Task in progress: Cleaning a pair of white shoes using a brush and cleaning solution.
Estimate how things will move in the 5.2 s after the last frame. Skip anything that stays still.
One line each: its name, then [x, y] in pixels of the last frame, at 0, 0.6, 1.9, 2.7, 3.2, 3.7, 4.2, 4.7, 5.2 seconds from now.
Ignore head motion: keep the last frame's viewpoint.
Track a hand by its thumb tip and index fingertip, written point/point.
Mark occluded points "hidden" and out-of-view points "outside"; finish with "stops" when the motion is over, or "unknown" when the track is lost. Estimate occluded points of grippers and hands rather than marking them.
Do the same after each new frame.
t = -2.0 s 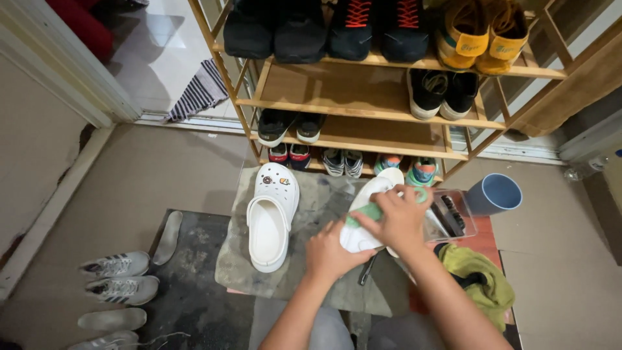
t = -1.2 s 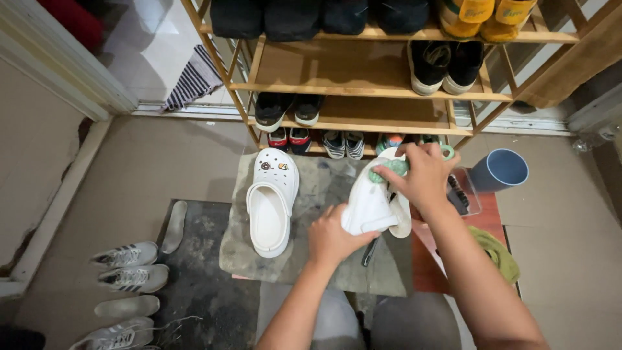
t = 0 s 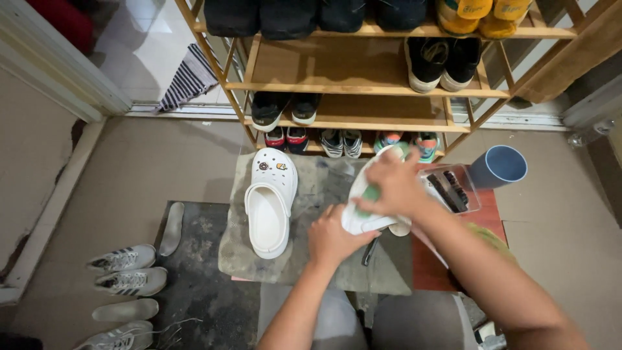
green scrub brush: [381, 179] [394, 158] [369, 194] [365, 206] [400, 176] [401, 185] [379, 208] [401, 192] [378, 217]
right hand: [354, 199]/[372, 184] [361, 166]/[394, 155] [345, 211]/[362, 195] [343, 211]/[358, 207] [365, 179]/[380, 171] [373, 186]/[379, 168] [358, 220]/[344, 207] [379, 192]/[376, 170] [354, 232]/[346, 213]

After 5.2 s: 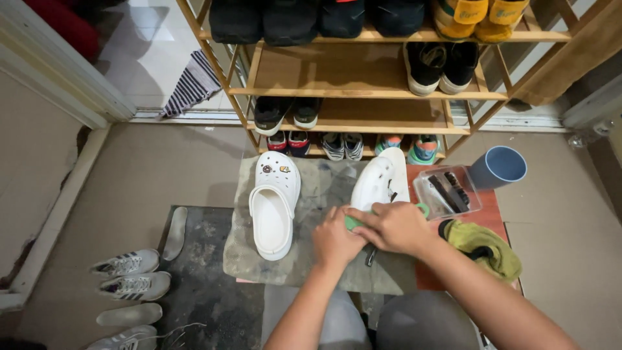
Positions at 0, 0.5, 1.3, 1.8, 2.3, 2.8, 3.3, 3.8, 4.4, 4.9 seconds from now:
green scrub brush: [380, 217] [398, 191] [385, 206] [384, 223] [396, 199] [397, 193] [378, 218] [388, 198] [381, 213] [387, 194]
left hand: [370, 230]/[351, 213] [376, 234]/[349, 207] [373, 237]/[343, 205] [365, 238]/[342, 198] [373, 237]/[336, 192] [374, 236]/[335, 192] [367, 234]/[336, 192] [374, 237]/[333, 190] [374, 236]/[336, 191] [375, 233]/[349, 212]
right hand: [356, 232]/[348, 213] [374, 201]/[371, 182] [363, 220]/[358, 203] [362, 241]/[355, 221] [374, 207]/[368, 185] [374, 199]/[370, 176] [352, 232]/[345, 213] [371, 208]/[370, 192] [359, 231]/[354, 215] [367, 211]/[365, 197]

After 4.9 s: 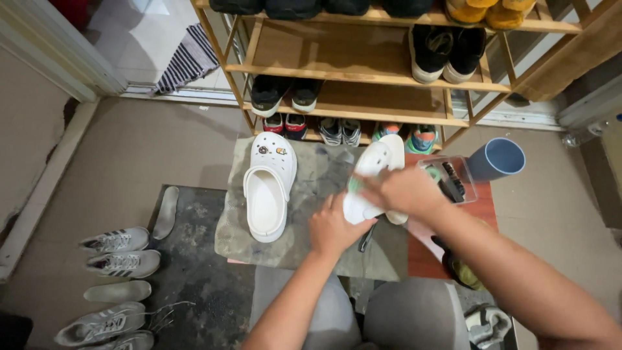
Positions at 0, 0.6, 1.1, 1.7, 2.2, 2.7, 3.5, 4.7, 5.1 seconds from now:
white clog: [368, 182] [369, 183] [368, 179] [367, 183] [352, 181] [351, 182] [351, 180] [353, 188] [349, 193]
green scrub brush: [386, 180] [395, 187] [383, 200] [399, 176] [396, 190] [380, 181] [371, 198] [393, 181] [379, 216]
left hand: [371, 218]/[346, 196] [371, 219]/[347, 195] [367, 219]/[346, 199] [368, 217]/[343, 195] [350, 222]/[331, 193] [350, 220]/[327, 194] [348, 220]/[329, 197] [362, 230]/[339, 200] [342, 235]/[321, 201]
right hand: [365, 196]/[364, 182] [370, 199]/[362, 177] [358, 214]/[350, 194] [376, 180]/[371, 156] [374, 196]/[382, 167] [359, 179]/[362, 162] [346, 205]/[345, 191] [369, 184]/[372, 166] [358, 223]/[353, 204]

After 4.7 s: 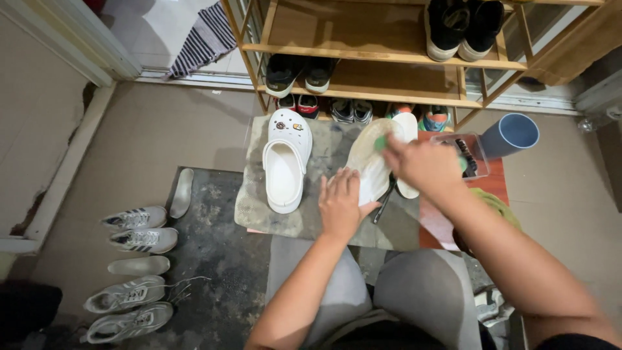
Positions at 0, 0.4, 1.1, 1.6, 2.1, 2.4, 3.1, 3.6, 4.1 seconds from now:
green scrub brush: [410, 153] [396, 186] [394, 187] [399, 176] [409, 161] [408, 162] [400, 174] [403, 176] [388, 200]
left hand: [378, 202]/[356, 173] [359, 206]/[339, 173] [349, 201]/[344, 172] [349, 202]/[344, 172] [349, 202]/[347, 174] [348, 203]/[345, 175] [347, 205]/[345, 178] [349, 205]/[350, 178] [349, 205]/[351, 177]
right hand: [386, 156]/[389, 139] [375, 193]/[371, 175] [373, 188]/[373, 170] [379, 175]/[383, 163] [392, 161]/[397, 142] [392, 160]/[397, 143] [383, 175]/[386, 159] [386, 176]/[388, 157] [371, 200]/[371, 180]

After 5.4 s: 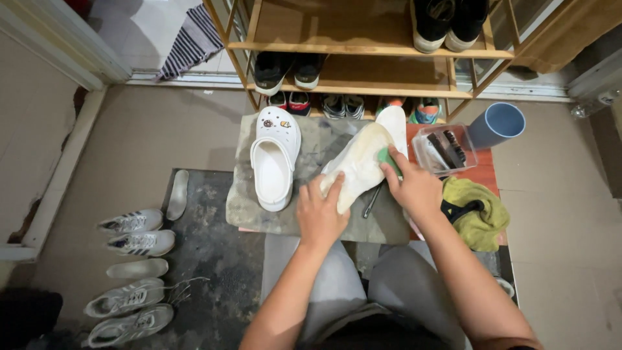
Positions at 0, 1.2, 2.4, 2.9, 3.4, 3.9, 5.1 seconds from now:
white clog: [357, 165] [352, 179] [353, 177] [353, 178] [354, 177] [354, 179] [360, 184]
green scrub brush: [398, 170] [384, 173] [387, 171] [380, 180] [399, 158] [370, 179] [424, 184]
left hand: [343, 204]/[342, 177] [336, 209]/[333, 173] [337, 208]/[332, 173] [338, 209]/[333, 173] [338, 207]/[333, 173] [338, 208]/[333, 173] [355, 216]/[332, 177]
right hand: [383, 169]/[387, 148] [366, 171]/[368, 159] [370, 170]/[371, 160] [364, 179]/[358, 162] [380, 155]/[381, 139] [353, 178]/[347, 159] [431, 158]/[417, 164]

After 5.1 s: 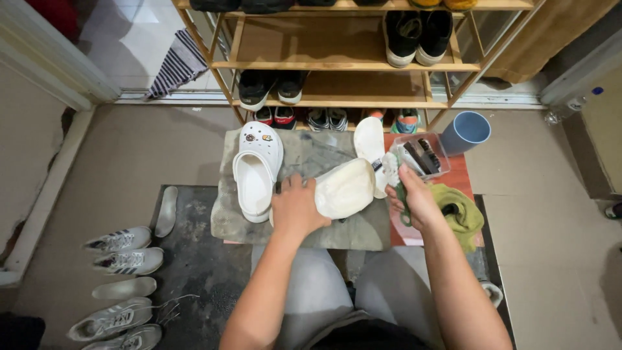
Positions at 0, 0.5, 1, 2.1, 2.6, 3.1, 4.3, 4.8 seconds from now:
white clog: [336, 191] [352, 173] [340, 174] [328, 164] [325, 161] stops
green scrub brush: [398, 189] [399, 179] [388, 158] [373, 150] [350, 181] [363, 154] [363, 151] [341, 181]
left hand: [332, 222]/[309, 185] [352, 209]/[319, 176] [354, 187]/[323, 158] [347, 172]/[319, 131] [337, 177]/[312, 136] [339, 176]/[313, 135] [337, 174]/[312, 136] [333, 172]/[308, 138]
right hand: [402, 164]/[390, 170] [370, 177]/[378, 165] [362, 173]/[380, 127] [352, 142]/[351, 116] [333, 179]/[326, 152] [345, 151]/[344, 124] [353, 150]/[354, 125] [325, 176]/[327, 151]

